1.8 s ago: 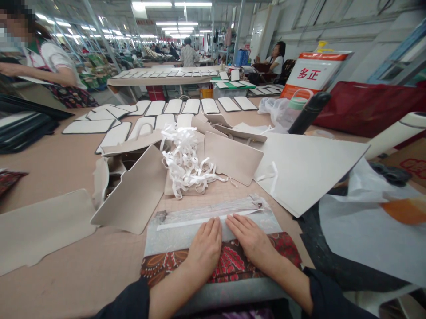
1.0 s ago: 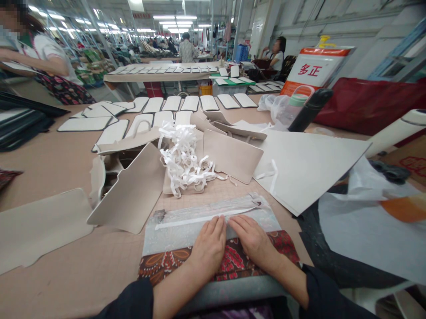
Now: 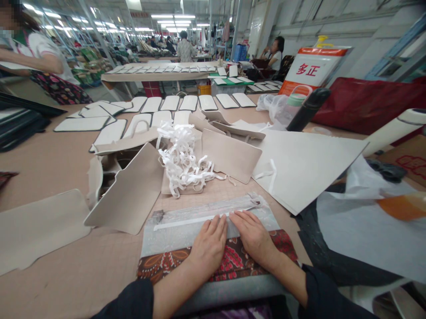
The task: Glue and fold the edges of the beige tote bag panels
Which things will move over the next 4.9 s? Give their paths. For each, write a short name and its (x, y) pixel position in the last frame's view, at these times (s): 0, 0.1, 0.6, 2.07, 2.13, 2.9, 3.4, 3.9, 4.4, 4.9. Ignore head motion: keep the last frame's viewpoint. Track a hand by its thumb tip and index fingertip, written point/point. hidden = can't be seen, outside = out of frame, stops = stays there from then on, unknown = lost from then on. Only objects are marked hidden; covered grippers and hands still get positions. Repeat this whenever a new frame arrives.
floral fabric panel with white backing: (212, 226) (212, 226) (212, 227) (214, 225) (213, 225) (211, 232) (214, 232) (217, 233) (211, 218) (214, 216)
left hand: (224, 240)/(228, 224) (224, 241)/(229, 225) (221, 240)/(227, 224) (204, 237)/(210, 222) (204, 237)/(209, 221) (157, 252)/(166, 232) unknown
right hand: (241, 229)/(229, 218) (241, 229)/(229, 218) (242, 229)/(229, 218) (258, 224)/(247, 214) (259, 224)/(247, 214) (263, 229)/(251, 221) unknown

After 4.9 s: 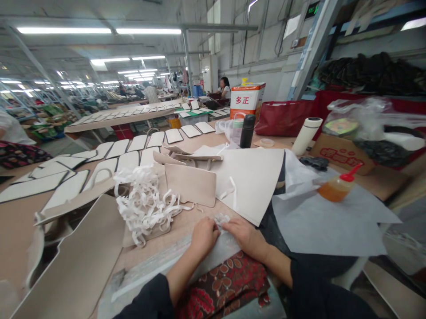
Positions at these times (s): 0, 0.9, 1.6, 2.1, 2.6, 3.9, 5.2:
floral fabric panel with white backing: (176, 259) (175, 258) (173, 258) (184, 263) (174, 269) (161, 291) (159, 296)
left hand: (216, 231)/(216, 231) (217, 232)/(218, 231) (213, 243)/(215, 240) (177, 267)/(181, 265) (157, 275)/(162, 278) (122, 308)/(126, 310) outside
right hand: (232, 231)/(220, 225) (230, 225)/(221, 214) (231, 237)/(218, 229) (231, 239)/(218, 233) (217, 243)/(205, 237) (185, 276)/(168, 275) (113, 318)/outside

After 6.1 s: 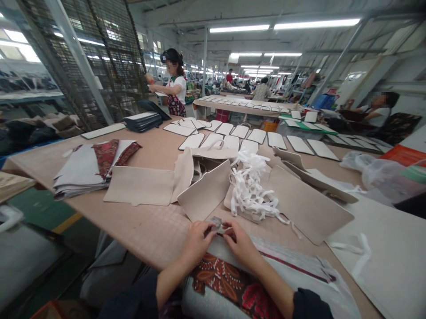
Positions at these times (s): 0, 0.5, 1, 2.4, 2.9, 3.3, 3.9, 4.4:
right hand: (227, 236)/(221, 226) (220, 229)/(214, 219) (224, 226)/(218, 218) (226, 229)/(218, 222) (220, 236)/(212, 228) (237, 224)/(232, 213) (232, 234)/(225, 223) (233, 234)/(225, 223)

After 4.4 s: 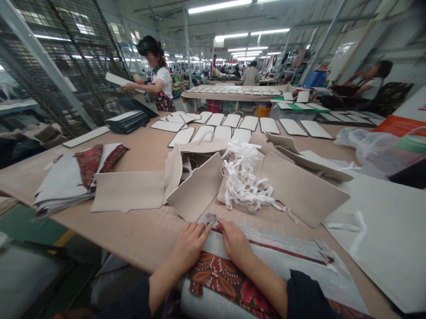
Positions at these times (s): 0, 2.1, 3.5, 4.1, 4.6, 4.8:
floral fabric panel with white backing: (264, 253) hidden (285, 253) (268, 277) (289, 290) (288, 279)

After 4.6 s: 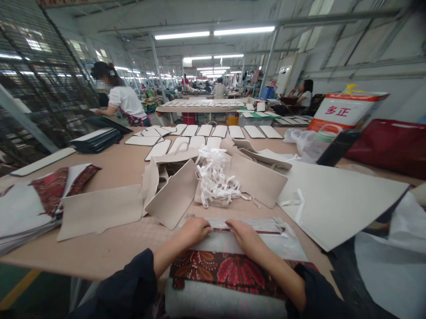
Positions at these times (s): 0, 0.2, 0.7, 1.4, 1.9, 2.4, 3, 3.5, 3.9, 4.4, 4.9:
floral fabric panel with white backing: (230, 241) (229, 237) (231, 236) (234, 266) (229, 264) stops
white tape strip: hidden hidden hidden hidden (232, 186) (272, 197) (312, 148) (240, 198) (231, 220) (227, 221) (227, 227)
left hand: (211, 230)/(210, 230) (213, 227)/(212, 231) (220, 227)/(220, 230) (218, 286)/(213, 276) (220, 196)/(223, 182) (226, 196)/(227, 179) (237, 173)/(231, 160) (239, 198)/(244, 193) (204, 202)/(212, 209) (188, 213)/(186, 221) (189, 225)/(189, 230)
right hand: (234, 230)/(225, 223) (227, 228)/(220, 222) (229, 226)/(222, 219) (255, 249)/(242, 245) (237, 189)/(235, 184) (299, 164)/(307, 159) (321, 142)/(329, 131) (252, 204)/(243, 193) (243, 223)/(242, 224) (252, 225)/(252, 228) (250, 226)/(251, 232)

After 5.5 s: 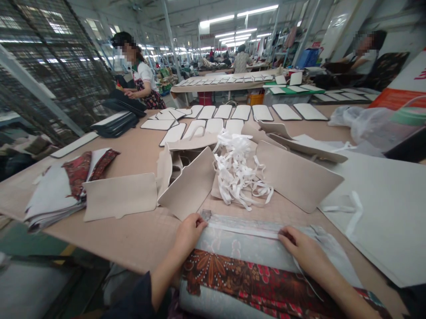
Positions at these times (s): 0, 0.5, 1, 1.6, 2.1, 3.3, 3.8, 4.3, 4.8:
white tape strip: (250, 230) (250, 229) (275, 238) (253, 260) (245, 241) (240, 231) stops
left hand: (205, 223)/(203, 225) (205, 222)/(203, 225) (211, 230)/(212, 230) (245, 253)/(246, 237) (239, 241)/(238, 232) (204, 223)/(203, 228) (204, 223)/(202, 226) (204, 223)/(202, 226) (205, 227)/(208, 229)
right hand: (281, 236)/(281, 240) (281, 236)/(280, 239) (323, 260)/(319, 254) (254, 251)/(251, 261) (252, 247)/(251, 256) (273, 235)/(277, 242) stops

